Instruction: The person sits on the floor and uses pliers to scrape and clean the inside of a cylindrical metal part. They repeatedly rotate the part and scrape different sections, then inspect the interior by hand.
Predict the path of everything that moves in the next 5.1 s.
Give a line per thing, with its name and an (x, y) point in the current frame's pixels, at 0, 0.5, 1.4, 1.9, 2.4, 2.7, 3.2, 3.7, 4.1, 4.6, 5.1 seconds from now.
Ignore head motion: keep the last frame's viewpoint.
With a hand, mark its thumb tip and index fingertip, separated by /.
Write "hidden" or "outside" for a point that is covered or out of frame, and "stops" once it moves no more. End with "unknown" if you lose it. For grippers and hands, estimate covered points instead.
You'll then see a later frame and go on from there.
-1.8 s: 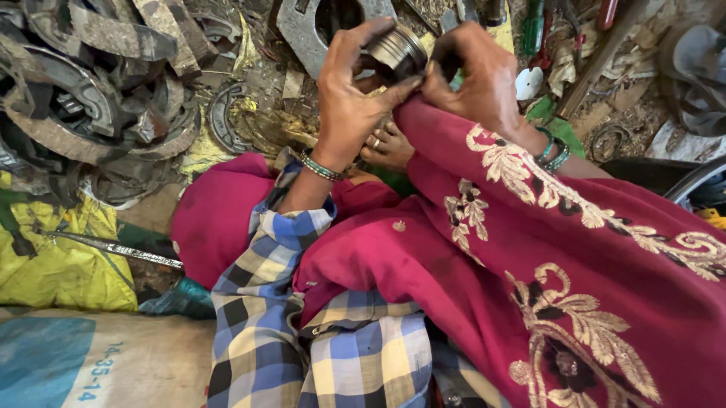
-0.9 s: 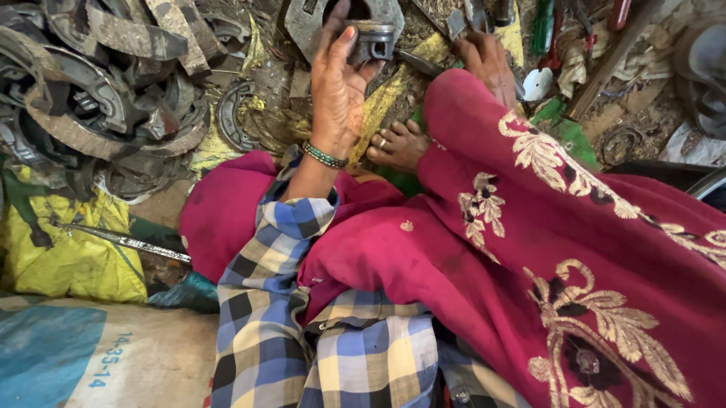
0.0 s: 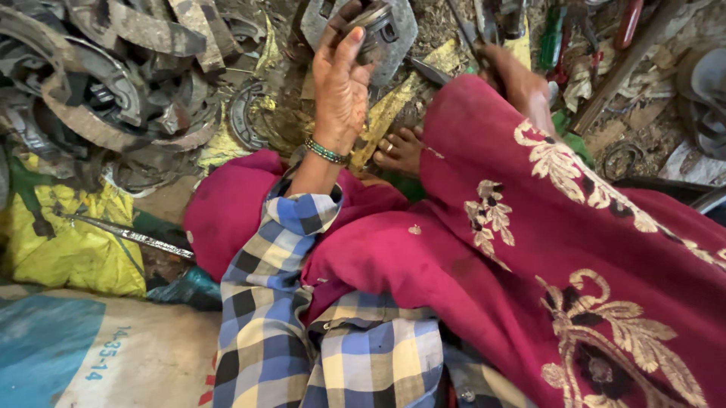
cylindrical metal piston: (370, 29) (356, 24) (354, 25) (356, 27) (368, 37) (372, 40) (370, 48) (366, 59) (350, 59) (361, 48) (356, 39)
long screwdriver with green handle: (467, 40) (428, 61) (439, 62) (432, 62) (442, 54) (444, 52) (438, 55) (424, 69) (413, 66) stops
left hand: (357, 29)/outside (343, 26)/outside (340, 31)/outside (342, 35)/outside (352, 42)/(350, 7) (350, 41)/(358, 9) (340, 34)/(369, 16) (341, 37)/(376, 12) (320, 35)/(377, 16) (331, 25)/(365, 12) (394, 54)/(339, 7)
right hand: (437, 102)/(434, 87) (376, 157)/(362, 153) (462, 106)/(457, 87) (469, 101)/(463, 75) (472, 95)/(463, 61) (476, 104)/(460, 61) (386, 148)/(366, 141) (365, 156)/(350, 150) (362, 157)/(345, 153) (358, 154)/(343, 150) (356, 154)/(344, 148)

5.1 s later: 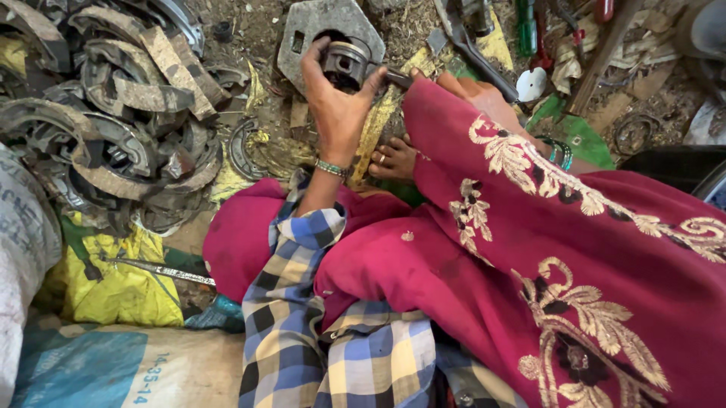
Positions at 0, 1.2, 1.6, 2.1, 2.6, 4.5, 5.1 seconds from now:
cylindrical metal piston: (345, 63) (340, 68) (377, 87) (378, 84) (398, 95) (356, 48) (404, 77)
long screwdriver with green handle: (402, 78) (418, 50) (384, 53) stops
left hand: (383, 70)/(325, 38) (367, 64)/(339, 41) (402, 94)/(361, 52) (403, 99)/(365, 52) (424, 110)/(389, 62) (388, 50)/(357, 7) (414, 104)/(393, 51)
right hand: (366, 169)/(353, 165) (438, 103)/(429, 66) (420, 68)/(409, 51) (405, 54)/(407, 57) (407, 30)/(410, 34) (398, 3)/outside (423, 92)/(414, 47)

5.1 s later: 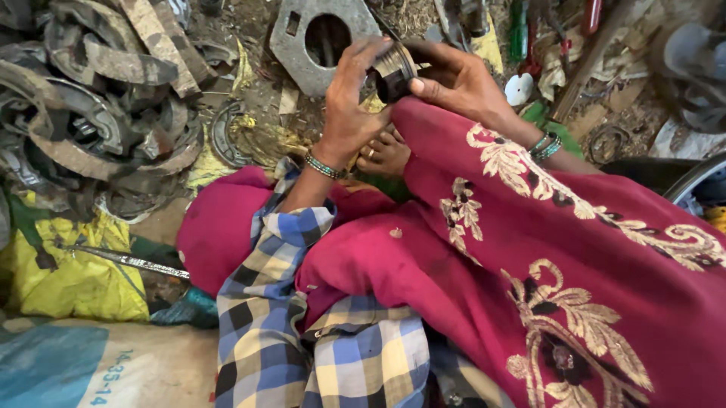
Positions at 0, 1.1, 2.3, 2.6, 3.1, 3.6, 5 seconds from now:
cylindrical metal piston: (394, 71) (389, 58) (384, 81) (363, 54) (351, 42) (338, 37) (355, 55)
long screwdriver with green handle: (386, 27) (386, 27) (386, 27) (386, 27) (386, 27) (460, 24) (425, 70)
left hand: (402, 100)/(385, 44) (395, 93)/(378, 28) (392, 103)/(388, 48) (358, 68)/(360, 27) (358, 63)/(341, 10) (346, 48)/outside (365, 83)/(338, 30)
right hand: (413, 88)/(405, 42) (430, 50)/(401, 67) (421, 75)/(426, 106) (413, 82)/(410, 72) (365, 151)/(362, 133) (481, 47)/(480, 31) (365, 167)/(351, 164)

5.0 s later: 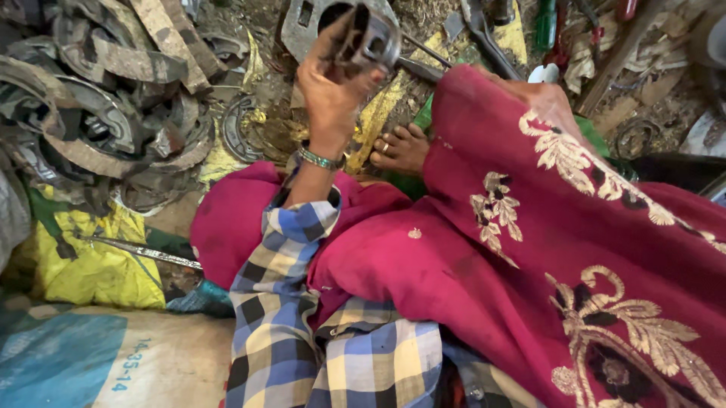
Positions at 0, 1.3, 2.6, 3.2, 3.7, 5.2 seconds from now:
cylindrical metal piston: (369, 42) (351, 30) (348, 35) (366, 44) (352, 31) (360, 42)
long screwdriver with green handle: (442, 60) (437, 64) (436, 84) (437, 56) (420, 78) (438, 63)
left hand: (379, 72)/(351, 16) (358, 61)/(333, 1) (361, 65)/(337, 3) (375, 75)/(349, 17) (368, 66)/(333, 10) (364, 77)/(344, 15)

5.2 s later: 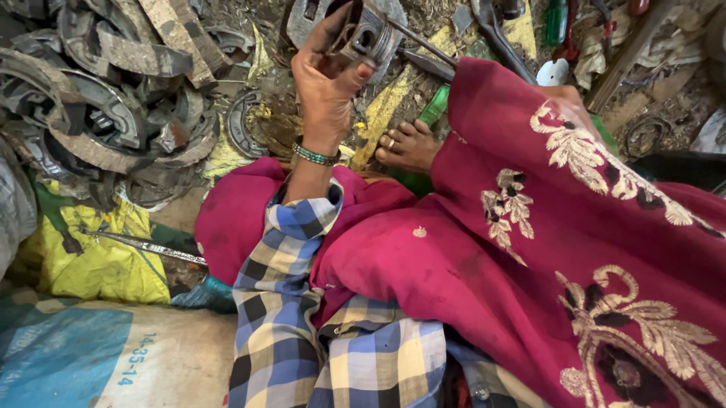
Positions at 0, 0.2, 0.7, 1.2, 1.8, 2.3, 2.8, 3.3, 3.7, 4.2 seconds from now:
cylindrical metal piston: (365, 36) (363, 39) (370, 52) (364, 41) (369, 50) (352, 35) (366, 47) (371, 56) (386, 65) (391, 65)
long screwdriver with green handle: (445, 58) (443, 58) (438, 57) (440, 55) (444, 54) (442, 71) (475, 18) (440, 32) stops
left hand: (370, 72)/(349, 10) (365, 67)/(351, 10) (385, 70)/(370, 23) (376, 59)/(356, 9) (381, 77)/(359, 17) (378, 67)/(337, 4) (382, 84)/(356, 13) (379, 78)/(374, 29) (389, 84)/(393, 45) (395, 84)/(401, 52)
right hand: (378, 152)/(366, 149) (381, 152)/(365, 150) (375, 150)/(361, 150) (378, 152)/(361, 149) (376, 151)/(361, 149) (378, 151)/(362, 148) (384, 154)/(365, 151) (482, 26)/(476, 17) (417, 80)/(419, 66) (419, 93)/(420, 68)

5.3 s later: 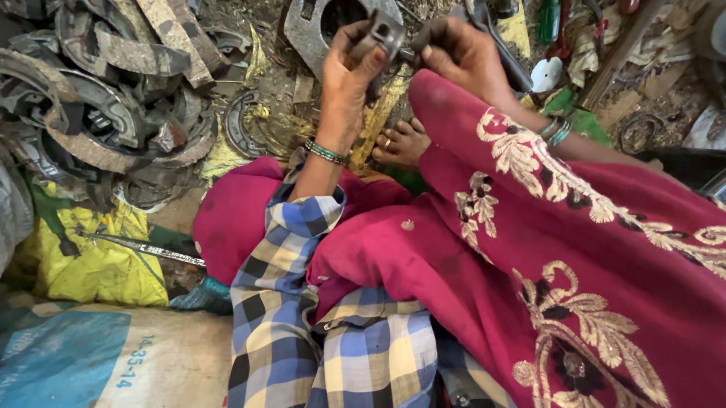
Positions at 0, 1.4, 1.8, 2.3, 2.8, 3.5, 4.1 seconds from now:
cylindrical metal piston: (378, 41) (381, 45) (369, 35) (407, 50) (413, 64) (351, 18) (350, 15)
left hand: (380, 53)/(371, 21) (407, 64)/(379, 14) (397, 51)/(363, 4) (423, 79)/(406, 22) (426, 94)/(411, 35) (376, 46)/outside (357, 37)/outside
right hand: (424, 51)/(421, 40) (461, 6)/outside (417, 74)/(410, 29) (428, 81)/(427, 19) (455, 48)/(447, 30) (379, 155)/(362, 150) (378, 145)/(361, 142)

